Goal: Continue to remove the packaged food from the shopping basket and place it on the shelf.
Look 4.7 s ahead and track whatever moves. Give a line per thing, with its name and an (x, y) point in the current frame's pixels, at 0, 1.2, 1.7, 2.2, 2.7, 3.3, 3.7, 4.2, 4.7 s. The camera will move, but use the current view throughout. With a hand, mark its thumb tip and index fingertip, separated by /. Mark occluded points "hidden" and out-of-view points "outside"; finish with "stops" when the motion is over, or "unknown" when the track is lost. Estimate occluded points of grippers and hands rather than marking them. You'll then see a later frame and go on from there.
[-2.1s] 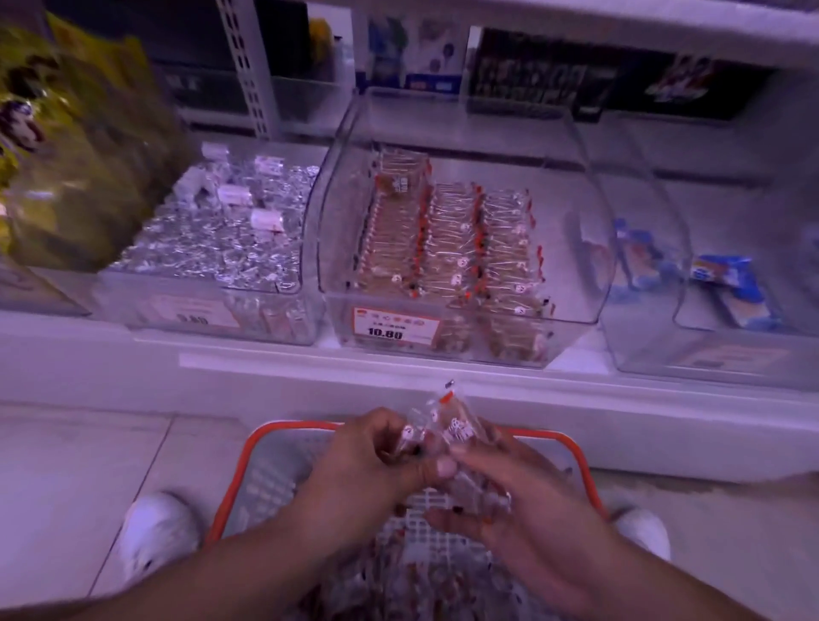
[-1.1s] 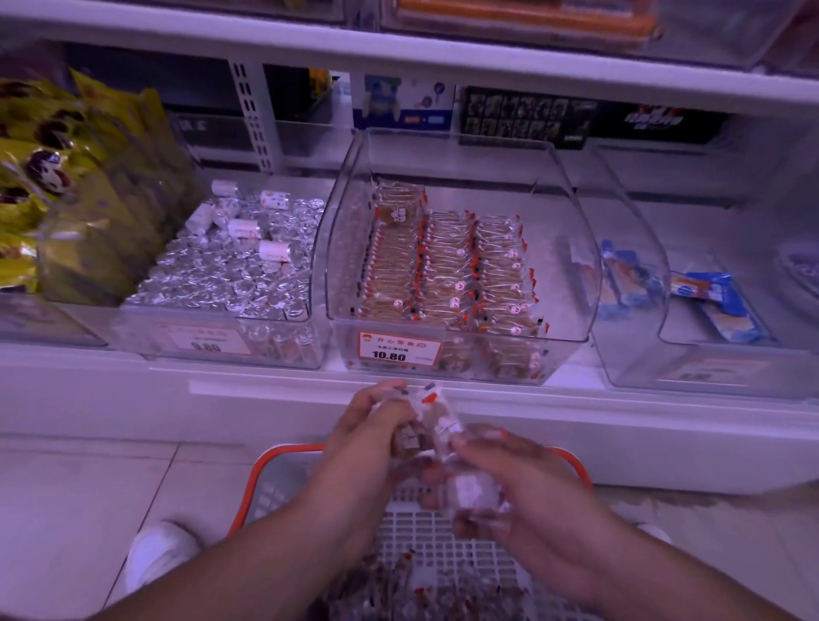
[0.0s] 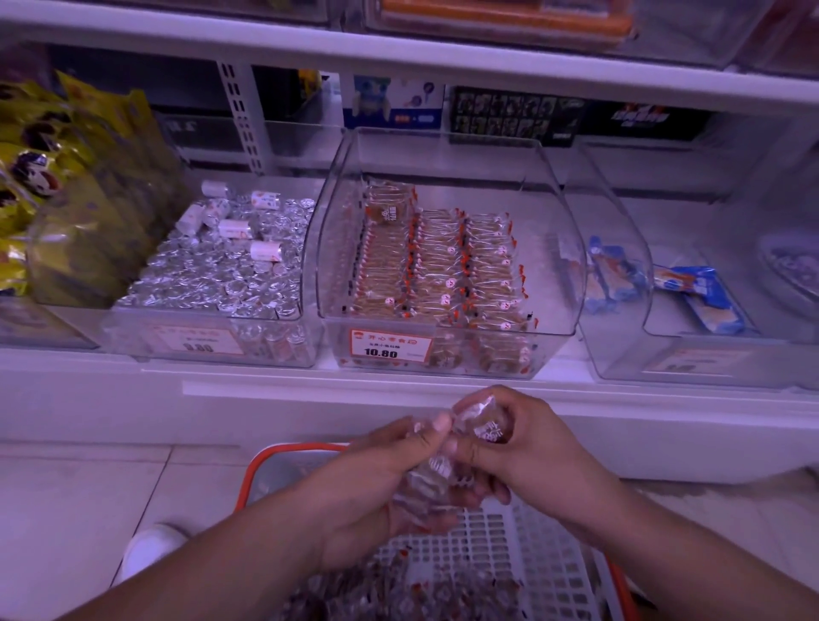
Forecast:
bunch of clear-wrapped brown snacks: (450, 458) (434, 409) (408, 187) (379, 220) (386, 224) stops
left hand: (459, 422)/(477, 441) (442, 401)/(431, 352) (310, 255)/(290, 212) (328, 272)/(304, 206) (317, 277)/(299, 217) (235, 574)/(257, 516) (234, 562)/(270, 501) (238, 551)/(272, 505) (245, 553)/(276, 506)
right hand: (441, 441)/(457, 424) (451, 393)/(402, 398) (397, 207)/(406, 194) (371, 238)/(375, 190) (374, 236)/(399, 173) outside/(347, 561) outside/(299, 570) (352, 617)/(354, 588) (297, 600)/(339, 544)

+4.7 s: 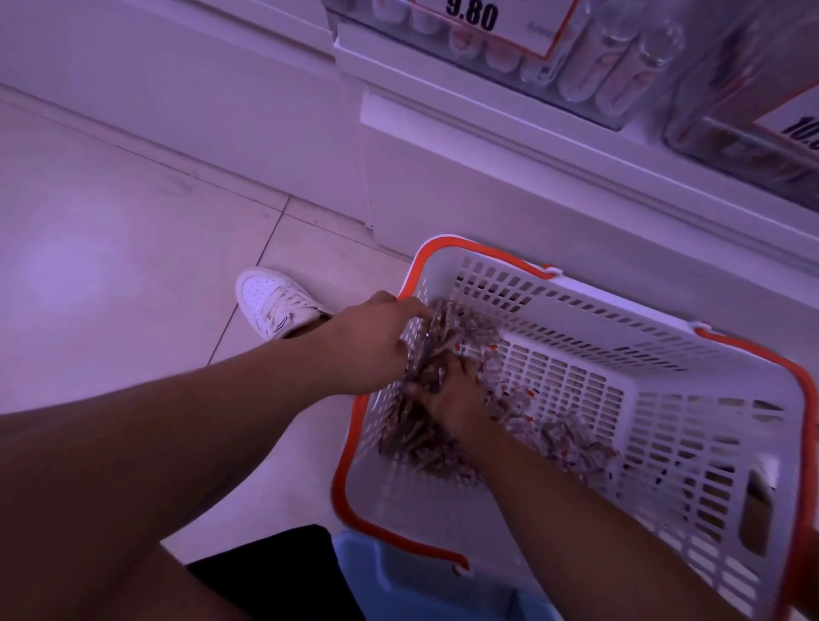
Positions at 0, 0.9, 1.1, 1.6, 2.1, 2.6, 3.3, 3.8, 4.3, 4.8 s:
bunch of clear-wrapped brown snacks: hidden (430, 361) (451, 360) (630, 340) outside (802, 277) (768, 280) (773, 268) (793, 333) (781, 319)
left hand: (398, 341)/(431, 304) (396, 339)/(431, 311) (408, 330)/(426, 297) (719, 263)/(695, 317) (816, 284)/(817, 275) outside/(817, 200) outside/(813, 236) outside/(814, 195) outside outside
right hand: (406, 385)/(448, 352) (415, 371)/(436, 353) (449, 377)/(461, 373) (649, 342)/(628, 312) outside outside outside outside outside outside

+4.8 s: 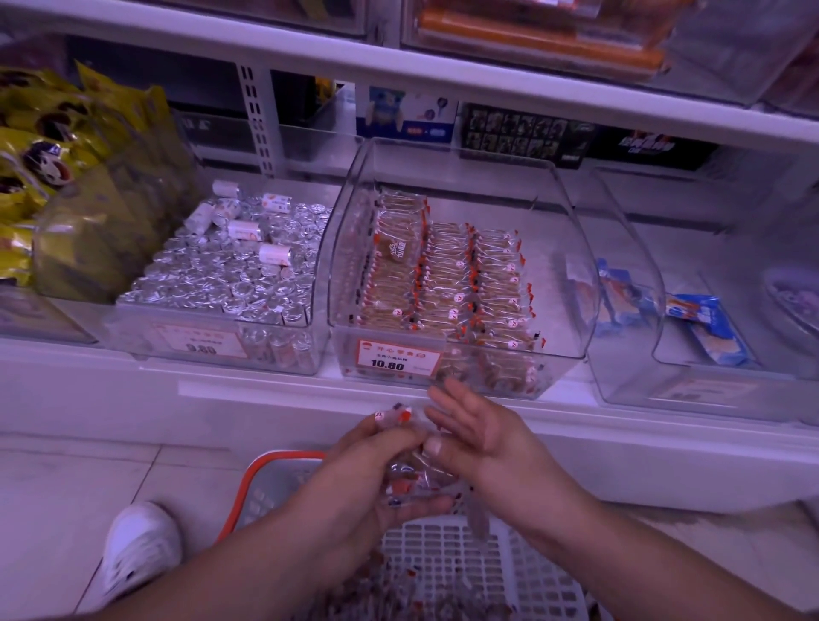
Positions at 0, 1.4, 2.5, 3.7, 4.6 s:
bunch of clear-wrapped brown snacks: (420, 461) (390, 246) (381, 262) (389, 263) (389, 263)
left hand: (434, 434)/(433, 427) (294, 251)/(288, 220) (326, 302)/(319, 261) outside outside/(356, 615)
right hand: (426, 446)/(442, 376) (382, 263)/(390, 211) (367, 276)/(391, 215) outside/(395, 610) outside/(388, 583)

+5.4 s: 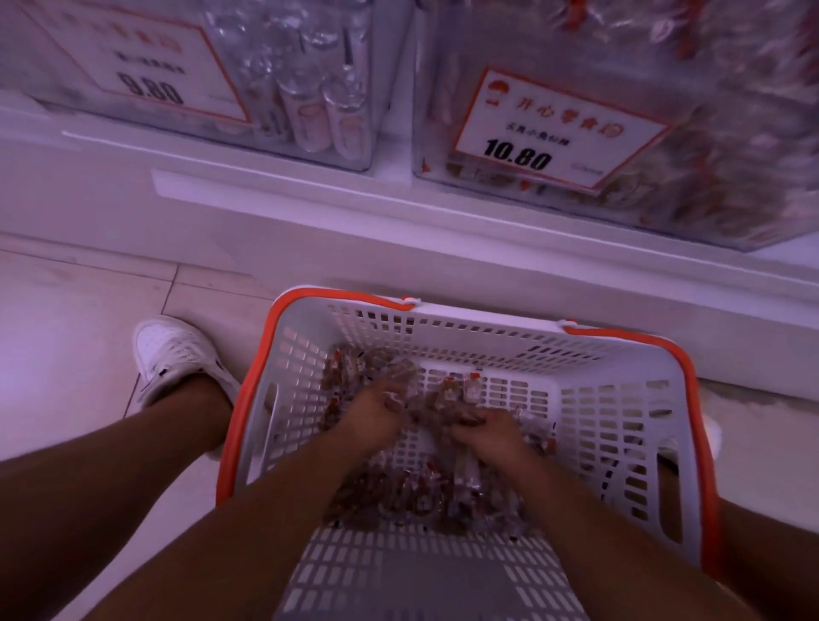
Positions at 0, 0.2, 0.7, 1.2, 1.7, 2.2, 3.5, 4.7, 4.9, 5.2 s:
bunch of clear-wrapped brown snacks: (433, 412) (447, 399) (609, 423) (586, 356) (584, 345) (557, 341) (577, 341) outside outside outside
left hand: (396, 419)/(406, 403) (413, 374)/(419, 368) (723, 384)/(623, 300) (689, 347)/(654, 336) (657, 277)/(584, 273) (599, 255)/(535, 271) (659, 122)/(579, 128) outside outside outside
right hand: (448, 432)/(449, 416) (456, 389)/(448, 387) (644, 336)/(590, 332) (569, 254)/(586, 243) (635, 269)/(561, 332) (582, 322)/(592, 310) (610, 304)/(479, 314) (437, 30)/outside (504, 48)/outside outside

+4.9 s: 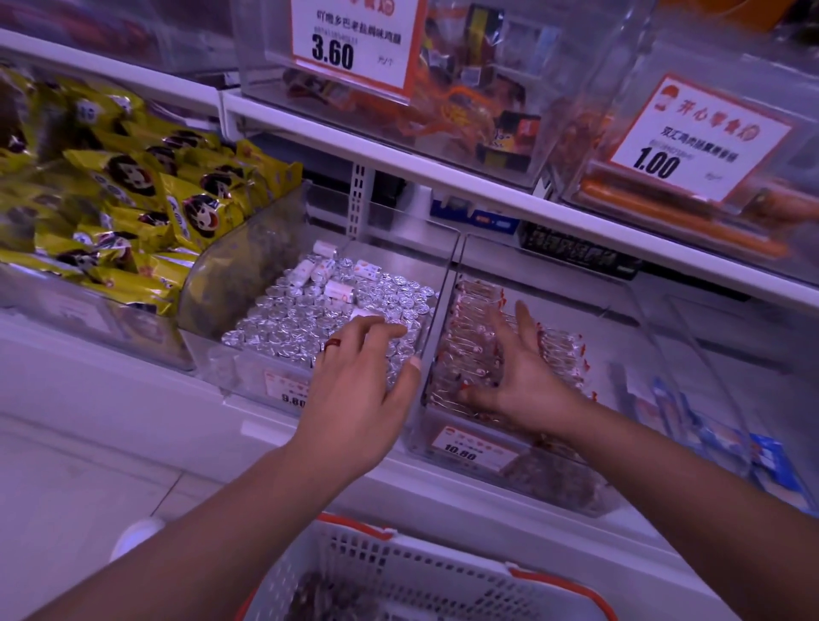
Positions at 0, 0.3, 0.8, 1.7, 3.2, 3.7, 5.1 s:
bunch of clear-wrapped brown snacks: (461, 359) (461, 359) (455, 368) (463, 374) stops
left hand: (410, 359)/(402, 330) (411, 362)/(404, 334) (408, 360)/(403, 333) (414, 362)/(408, 340) (421, 570)/(431, 565) outside outside
right hand: (458, 396)/(491, 300) (454, 375)/(480, 312) (438, 389)/(455, 314) (471, 391)/(482, 352) outside outside outside

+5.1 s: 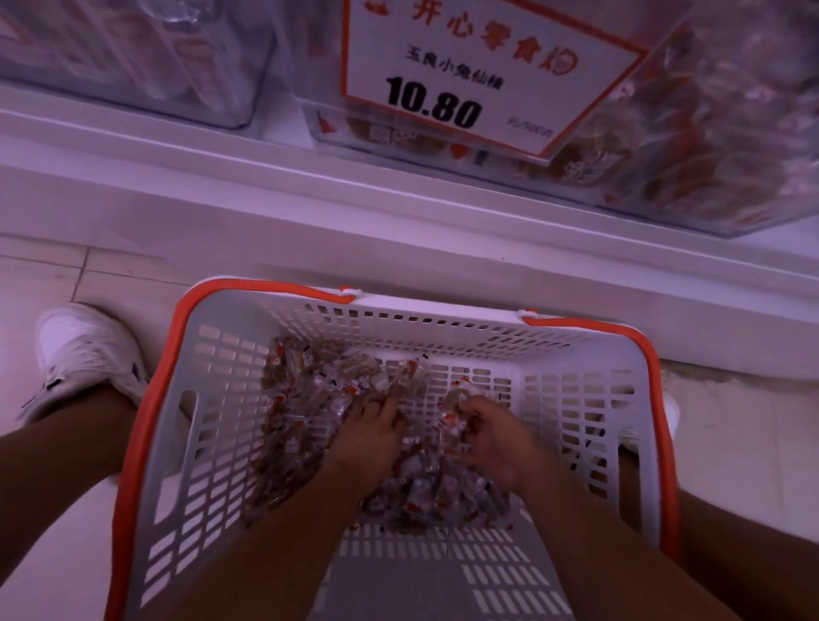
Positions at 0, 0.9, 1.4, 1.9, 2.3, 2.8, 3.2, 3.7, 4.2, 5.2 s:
bunch of clear-wrapped brown snacks: (442, 416) (424, 343) hidden hidden hidden outside outside hidden hidden hidden
left hand: (388, 439)/(394, 422) (409, 362)/(455, 332) (624, 541)/(708, 361) unknown
right hand: (457, 409)/(452, 407) (451, 317)/(428, 306) unknown

